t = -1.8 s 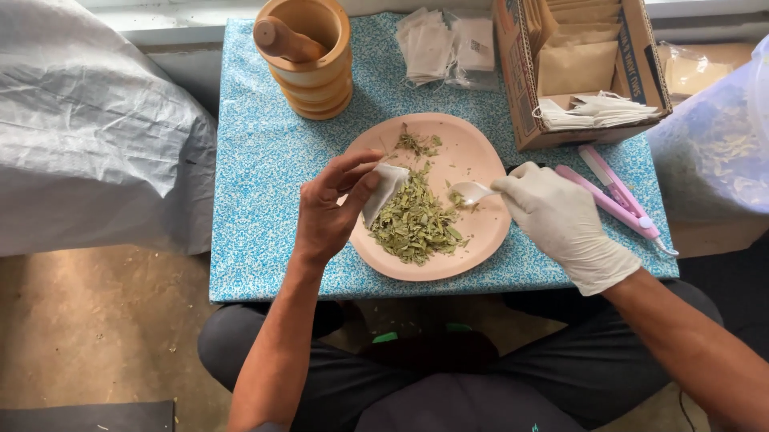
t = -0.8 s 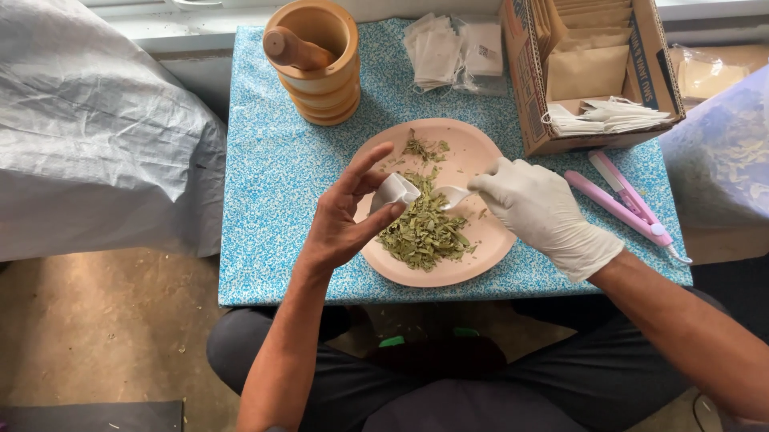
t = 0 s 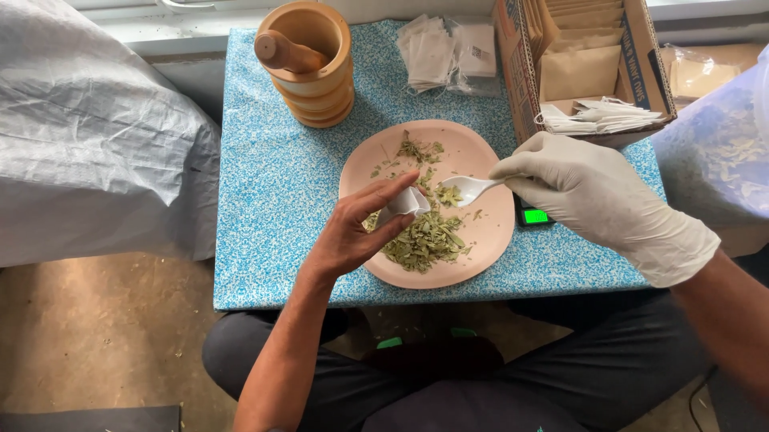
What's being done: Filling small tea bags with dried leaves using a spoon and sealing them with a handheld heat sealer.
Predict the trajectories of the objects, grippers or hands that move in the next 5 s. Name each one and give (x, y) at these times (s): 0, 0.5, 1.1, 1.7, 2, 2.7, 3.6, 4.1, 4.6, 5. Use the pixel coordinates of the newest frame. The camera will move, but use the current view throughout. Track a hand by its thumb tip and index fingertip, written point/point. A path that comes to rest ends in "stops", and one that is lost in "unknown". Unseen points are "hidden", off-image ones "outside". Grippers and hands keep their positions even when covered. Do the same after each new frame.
small white tea bag: (405, 204) (405, 210) (414, 212) (422, 219) (420, 204) (405, 181) (420, 193) (420, 186) (363, 160) (380, 177)
white plastic spoon: (476, 186) (455, 187) (430, 185) (439, 187) (441, 177) (461, 207) hidden hidden (457, 208) (469, 166)
left hand: (412, 220)/(416, 172) (420, 227)/(421, 174) (400, 223)/(418, 171) (409, 212)/(413, 168) (405, 204)/(407, 189) (382, 182)/(385, 173) (408, 194)/(410, 183) (414, 206)/(418, 180) (352, 174)/(363, 157) (371, 196)/(364, 163)
right hand: (507, 186)/(489, 176) (479, 185)/(470, 171) (471, 159)/(464, 176) (494, 162)/(461, 173) (480, 169)/(472, 162) (481, 222)/(481, 213) (419, 201)/(422, 195) (432, 193)/(432, 185) (466, 226)/(482, 211) (489, 173)/(494, 169)

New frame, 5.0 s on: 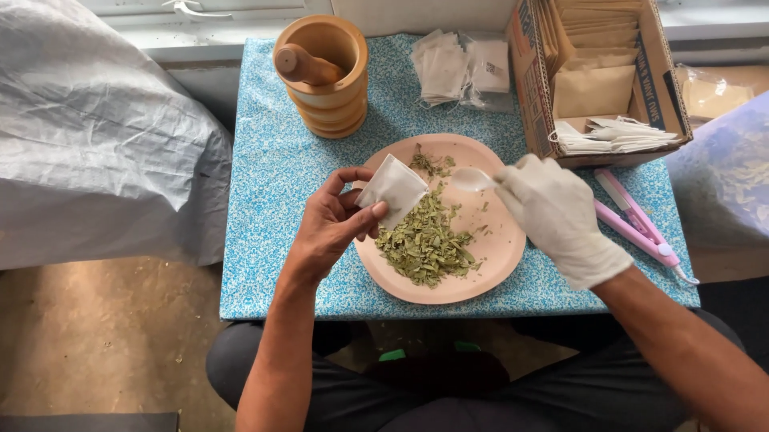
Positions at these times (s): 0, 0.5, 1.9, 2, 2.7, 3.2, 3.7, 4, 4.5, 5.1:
small white tea bag: (393, 191) (386, 186) (399, 210) (400, 209) (418, 216) (395, 193) (383, 181) (387, 183) (403, 196) (425, 210)
white plastic spoon: (481, 181) (451, 203) (470, 203) (478, 202) (444, 200) (469, 160) (443, 173) (445, 200) (478, 194) (485, 192)
left hand: (383, 210)/(377, 176) (367, 195)/(369, 157) (395, 225)/(397, 200) (397, 225)/(400, 203) (421, 240)/(423, 207) (397, 218)/(400, 190) (388, 207)/(384, 171) (391, 208)/(388, 172) (401, 217)/(400, 175) (422, 231)/(427, 187)
right hand: (501, 189)/(505, 184) (469, 203)/(468, 202) (491, 204)/(490, 202) (497, 203)/(490, 196) (485, 166)/(489, 195) (517, 142)/(508, 146) (466, 167)/(460, 171) (462, 195)/(457, 198) (498, 191)/(490, 192) (508, 189)/(492, 181)

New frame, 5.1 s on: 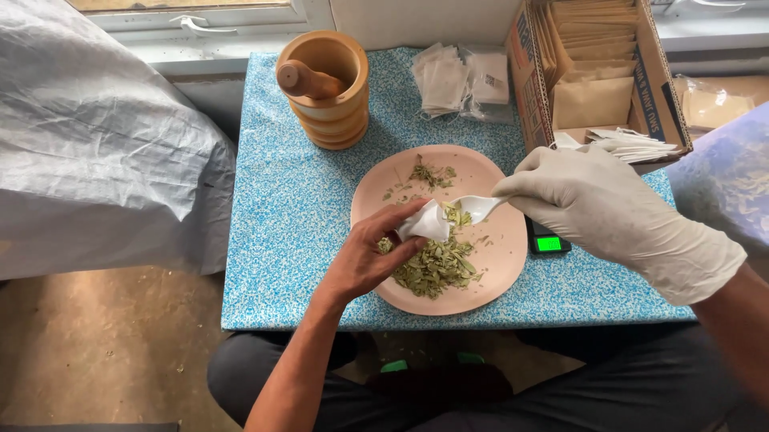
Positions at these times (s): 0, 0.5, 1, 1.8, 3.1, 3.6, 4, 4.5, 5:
small white tea bag: (425, 223) (433, 228) (432, 221) (411, 202) (445, 219) (444, 230) (552, 210) (560, 210) (560, 210)
white plastic spoon: (485, 205) (451, 208) (453, 199) (465, 233) (476, 240) stops
pink handheld heat sealer: (633, 221) (633, 221) (633, 221) (633, 221) (633, 221) (633, 221) (633, 221) (633, 221) (675, 229)
left hand: (423, 244)/(428, 200) (428, 261)/(429, 200) (410, 246)/(420, 198) (411, 225)/(408, 193) (428, 232)/(431, 209) (425, 232)/(435, 210) (373, 207)/(380, 173) (369, 203)/(370, 172) (362, 200)/(367, 179)
right hand: (508, 203)/(492, 194) (503, 182)/(500, 214) (505, 169)/(498, 193) (485, 254)/(483, 240) (469, 214)/(469, 191) (449, 223)/(449, 215) (570, 202)/(568, 197) (655, 184)/(657, 183) (625, 246)/(657, 216)

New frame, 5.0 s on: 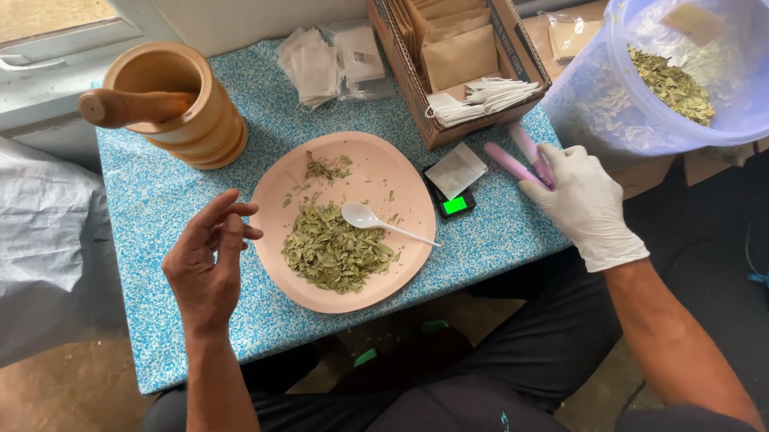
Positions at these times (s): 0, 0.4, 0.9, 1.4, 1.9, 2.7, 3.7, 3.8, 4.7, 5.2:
small white tea bag: (457, 170) (457, 170) (457, 170) (457, 170) (457, 170) (455, 167) (317, 222) (321, 220) (323, 228) (303, 215)
pink handheld heat sealer: (529, 168) (528, 162) (516, 145) (515, 142) (521, 135) hidden (507, 179) stops
left hand: (235, 219)/(234, 195) (213, 216)/(210, 195) (250, 219)/(256, 197) (195, 225)/(205, 215) (198, 227)/(206, 216) (211, 230)/(221, 218) (299, 240)/(320, 222) (302, 236)/(316, 215) (330, 242)/(322, 228) (286, 235)/(299, 220)
right hand: (520, 187)/(540, 152) (527, 166)/(521, 152) (506, 163)/(503, 152) (490, 157)/(490, 147) (492, 147)/(500, 176) (480, 152)/(487, 172) (320, 213)/(319, 187) (325, 219)/(322, 208) (341, 219)/(334, 212) (486, 153)/(494, 121)

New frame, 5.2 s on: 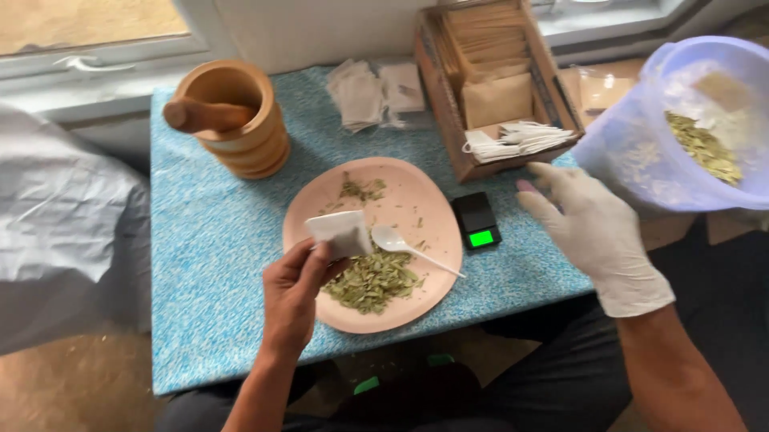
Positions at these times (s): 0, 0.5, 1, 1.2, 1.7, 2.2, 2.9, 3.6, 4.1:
small white tea bag: (340, 234) (355, 237) (377, 246) (372, 245) (378, 251) (362, 250) (377, 232) (371, 249) (377, 242)
pink handheld heat sealer: (529, 188) (555, 210) (459, 239) (414, 236) (408, 235) (403, 238) (401, 246) (406, 232) (409, 218)
left hand: (325, 252)/(337, 238) (335, 254)/(341, 229) (357, 267)/(345, 218) (358, 263)/(348, 217) (363, 258)/(361, 243) (354, 252)/(369, 251) (347, 251)/(363, 243) (361, 205)/(376, 199) (370, 213)/(386, 197)
right hand: (522, 193)/(530, 164) (548, 229)/(564, 202) (469, 259)/(444, 222) (423, 256)/(405, 223) (420, 249)/(403, 227) (417, 255)/(399, 227) (414, 263)/(394, 234) (421, 249)/(399, 216) (425, 238)/(405, 203)

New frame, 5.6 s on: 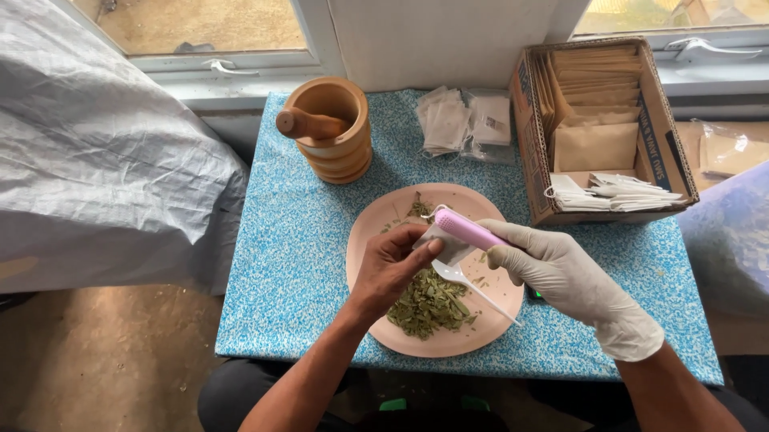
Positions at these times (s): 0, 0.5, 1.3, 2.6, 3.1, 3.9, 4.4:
left hand: (444, 242)/(447, 232) (439, 238)/(445, 234) (439, 225)/(443, 220) (445, 234)/(438, 226) (440, 228)/(439, 225) stops
right hand: (487, 251)/(479, 223) (486, 248)/(474, 221) (480, 239)/(480, 209) (470, 244)/(469, 213) (473, 245)/(471, 212) (481, 244)/(476, 216) (484, 240)/(472, 218)

